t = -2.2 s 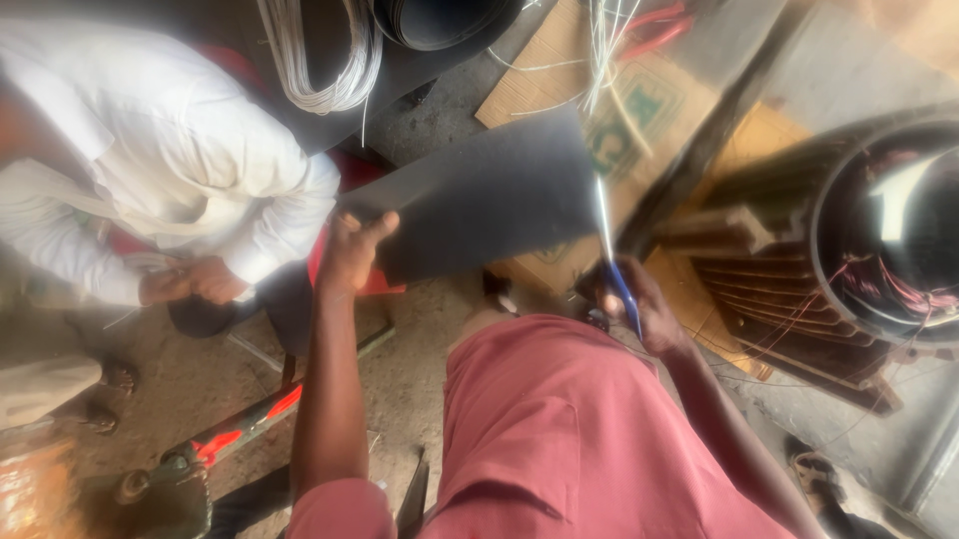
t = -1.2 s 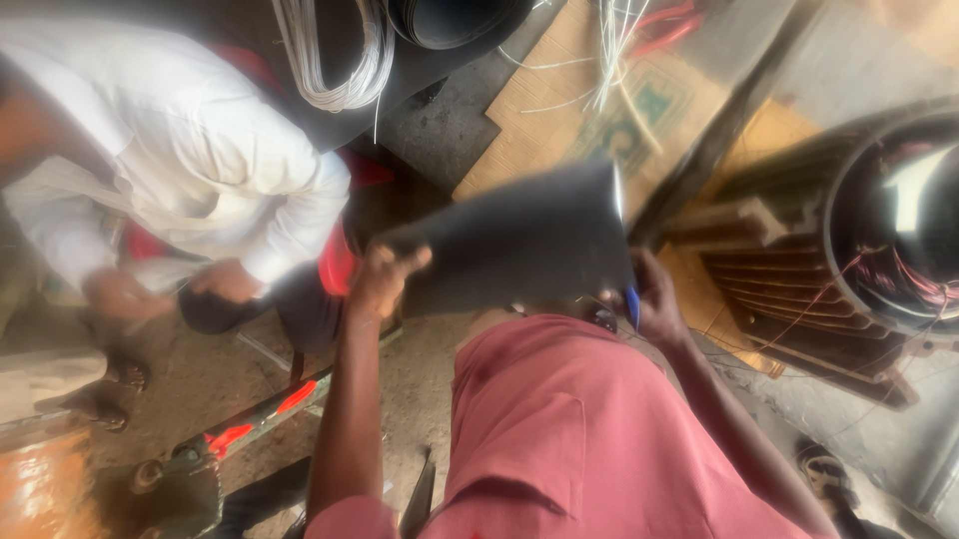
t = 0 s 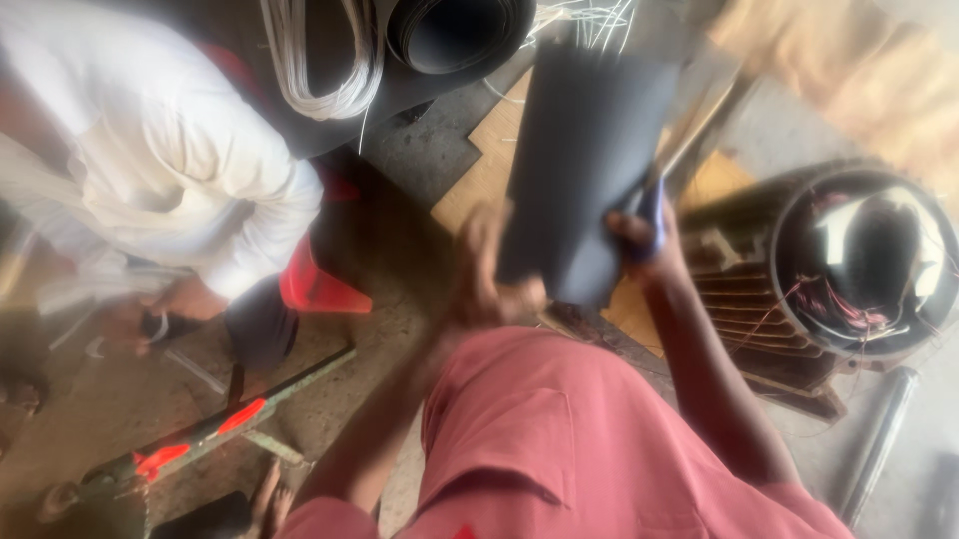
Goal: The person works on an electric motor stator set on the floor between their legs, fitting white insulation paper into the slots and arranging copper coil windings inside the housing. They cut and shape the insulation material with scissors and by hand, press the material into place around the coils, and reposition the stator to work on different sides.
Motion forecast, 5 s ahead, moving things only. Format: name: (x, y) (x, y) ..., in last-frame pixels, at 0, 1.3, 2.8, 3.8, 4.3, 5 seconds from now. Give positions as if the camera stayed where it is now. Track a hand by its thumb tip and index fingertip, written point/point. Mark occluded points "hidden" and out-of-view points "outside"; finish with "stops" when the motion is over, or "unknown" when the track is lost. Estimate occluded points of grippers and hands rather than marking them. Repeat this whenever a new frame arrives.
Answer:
blue-handled scissors: (659, 180) (573, 260) (572, 250) (540, 201) (548, 202) (604, 182)
black insulation sheet: (584, 172) (519, 109) (550, 187) (509, 229) (469, 176) (887, 199)
black insulation offcut strip: hidden hidden hidden (576, 181) (548, 274) (550, 190)
left hand: (532, 255)/(511, 207) (504, 188)/(504, 173) (531, 153)/(490, 130) (516, 197)/(512, 175) (487, 168)/(483, 157) (887, 193)/(871, 181)
right hand: (608, 213)/(620, 169) (564, 301)/(571, 262) (566, 280)/(568, 254) (532, 224)/(537, 205) (535, 229)/(539, 219) (951, 194)/(939, 208)

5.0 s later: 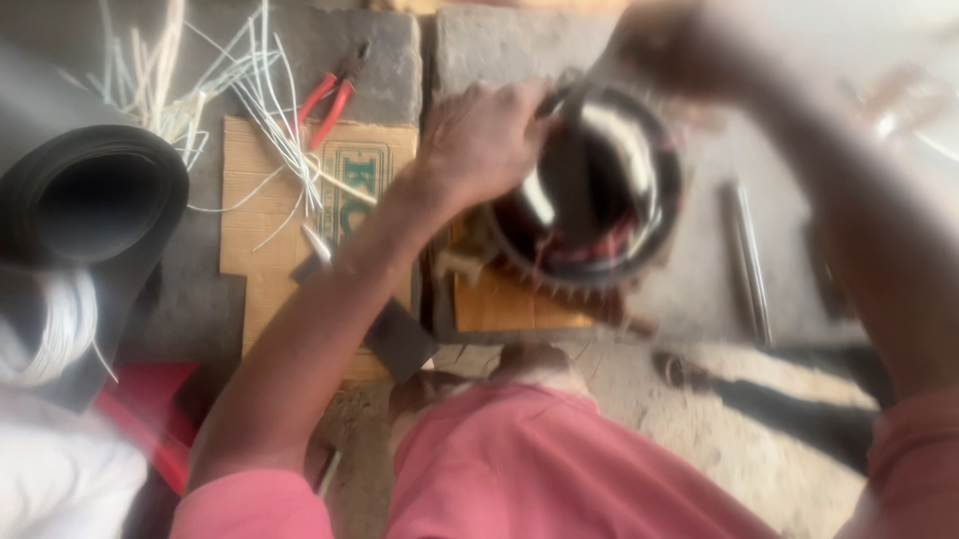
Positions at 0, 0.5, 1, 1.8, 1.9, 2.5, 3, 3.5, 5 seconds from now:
black insulation sheet: (569, 108) (517, 115) (518, 108) (544, 117) (549, 122) (554, 108) (585, 116) (532, 116) (504, 112)
left hand: (553, 119)/(541, 108) (491, 143)/(483, 144) (477, 162)/(480, 154) (495, 125)/(502, 117) (500, 126)/(509, 110) (511, 122)/(504, 103) (540, 127)/(535, 115) (478, 126)/(472, 128) (453, 144)/(456, 153)
right hand: (616, 65)/(623, 76) (553, 92)/(562, 91) (558, 123)/(545, 116) (587, 122)/(599, 130) (589, 135)/(602, 140) (589, 120)/(601, 122) (597, 99)/(613, 102) (551, 101)/(571, 102) (549, 105)/(560, 106)

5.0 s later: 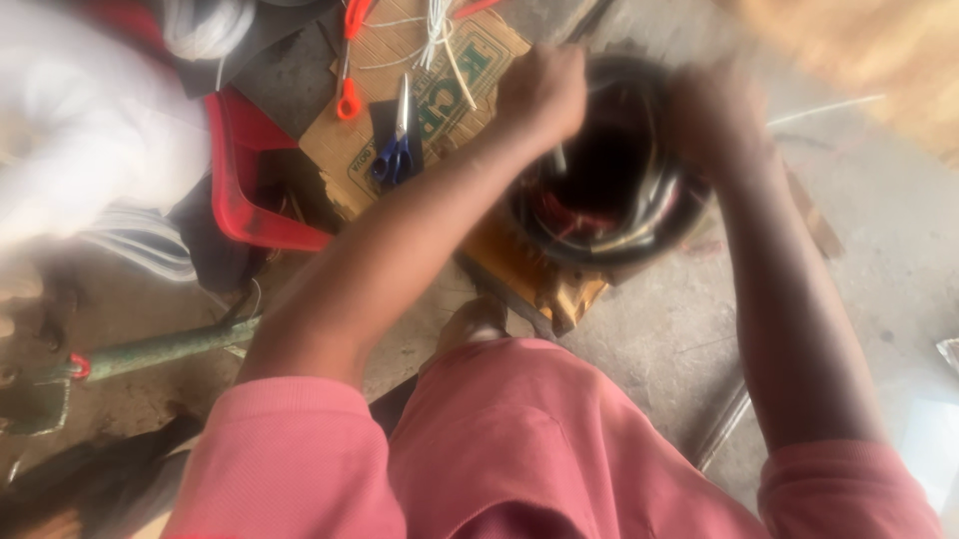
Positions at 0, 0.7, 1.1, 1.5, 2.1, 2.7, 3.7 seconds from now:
black insulation sheet: (626, 82) (624, 85) (635, 82) (689, 132) (741, 203) (705, 145) (679, 132)
left hand: (560, 79)/(557, 90) (570, 75)/(563, 110) (584, 67)/(582, 84) (636, 89)/(637, 104) (775, 101)/(755, 117) (638, 105)/(622, 136) (642, 71)/(639, 99)
right hand: (674, 105)/(685, 114) (675, 85)/(686, 90) (675, 92)/(685, 95) (707, 160)/(717, 172) (768, 217)/(782, 228) (739, 169)/(735, 163) (701, 190)/(718, 208)

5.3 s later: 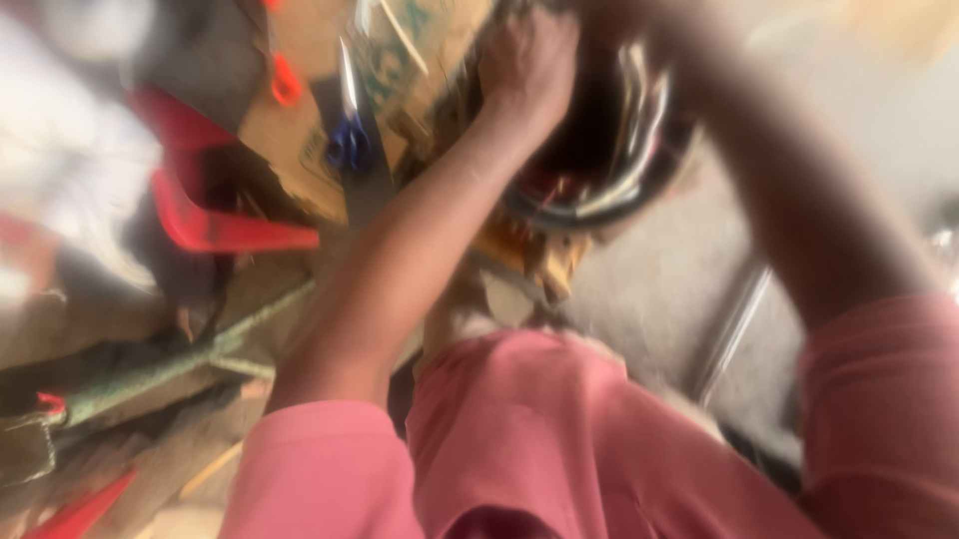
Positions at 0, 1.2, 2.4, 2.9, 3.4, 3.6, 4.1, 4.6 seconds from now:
black insulation sheet: (596, 52) (676, 126) (667, 92) (656, 104) (658, 144) (648, 204) (651, 244) (657, 229)
left hand: (558, 19)/(550, 60) (647, 65)/(656, 77) (636, 30)/(646, 28) (635, 39)/(643, 42) (655, 1)/(667, 7) (632, 225)/(605, 210) (633, 271)/(633, 227) (619, 263)/(624, 217)
right hand: (595, 23)/(593, 24) (693, 137)/(700, 161) (694, 138)/(697, 169) (674, 166)/(693, 193) (684, 190)/(691, 228) (683, 214)/(685, 254) (660, 233)/(667, 253) (675, 232)/(680, 262)

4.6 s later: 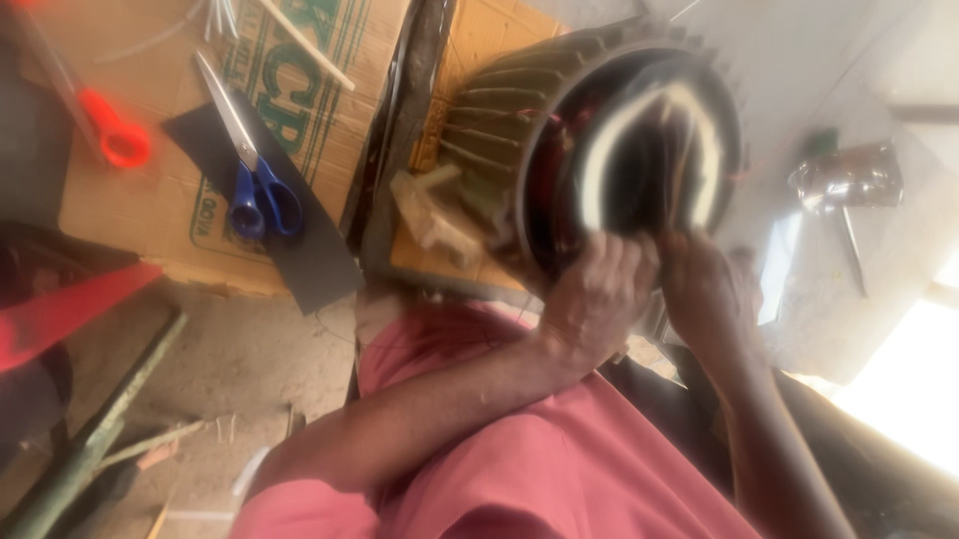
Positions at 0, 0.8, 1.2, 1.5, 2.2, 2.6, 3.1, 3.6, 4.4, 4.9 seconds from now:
black insulation sheet: (641, 225) (643, 238) (651, 210) (646, 142) (616, 70) (649, 107) (650, 114) (650, 120) (631, 127) (616, 87)
white insulation paper strip: (674, 93) (674, 93) (674, 93) (674, 93) (673, 97) (682, 83) (694, 108) (677, 110) (654, 118) (656, 149)
left hand: (633, 279)/(632, 235) (638, 293)/(630, 271) (635, 273)/(630, 253) (670, 227)/(665, 211) outside outside outside (691, 84)/(638, 67) (650, 76)/(626, 62) (512, 89)/(496, 104)
right hand: (672, 235)/(672, 256) (670, 252)/(670, 259) (676, 230)/(675, 230) (728, 164)/(726, 174) (672, 128)/(667, 156) (679, 104)/(679, 139) (714, 92)/(698, 111) (666, 137)/(700, 139) (660, 123)/(678, 132) (581, 73)/(546, 34)

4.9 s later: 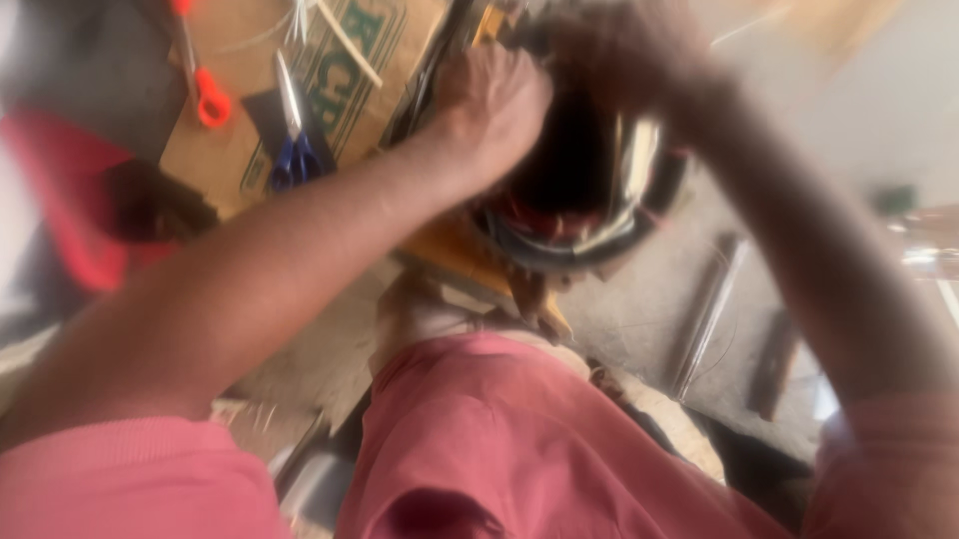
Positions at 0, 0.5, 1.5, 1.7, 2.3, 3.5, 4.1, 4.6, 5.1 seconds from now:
black insulation sheet: (581, 78) (547, 99) (625, 152) (628, 151) (546, 78) (546, 78) (546, 78) (605, 86) (592, 91)
white insulation paper strip: (640, 153) (612, 150) (693, 132) (722, 181) (904, 176) (743, 254) stops
left hand: (500, 88)/(486, 102) (459, 93)/(449, 105) (705, 100)/(698, 95) (720, 92)/(712, 73) outside/(639, 15) (397, 245)/(407, 247) (334, 260)/(339, 244) (619, 49)/(609, 43) (589, 50)/(577, 46)
right hand: (559, 72)/(525, 36) (536, 84)/(518, 50) (657, 170)/(683, 176) (735, 175)/(761, 205) (809, 279)/(798, 284) (554, 201)/(548, 191) (645, 68)/(630, 34) (622, 29)/(637, 39) unknown

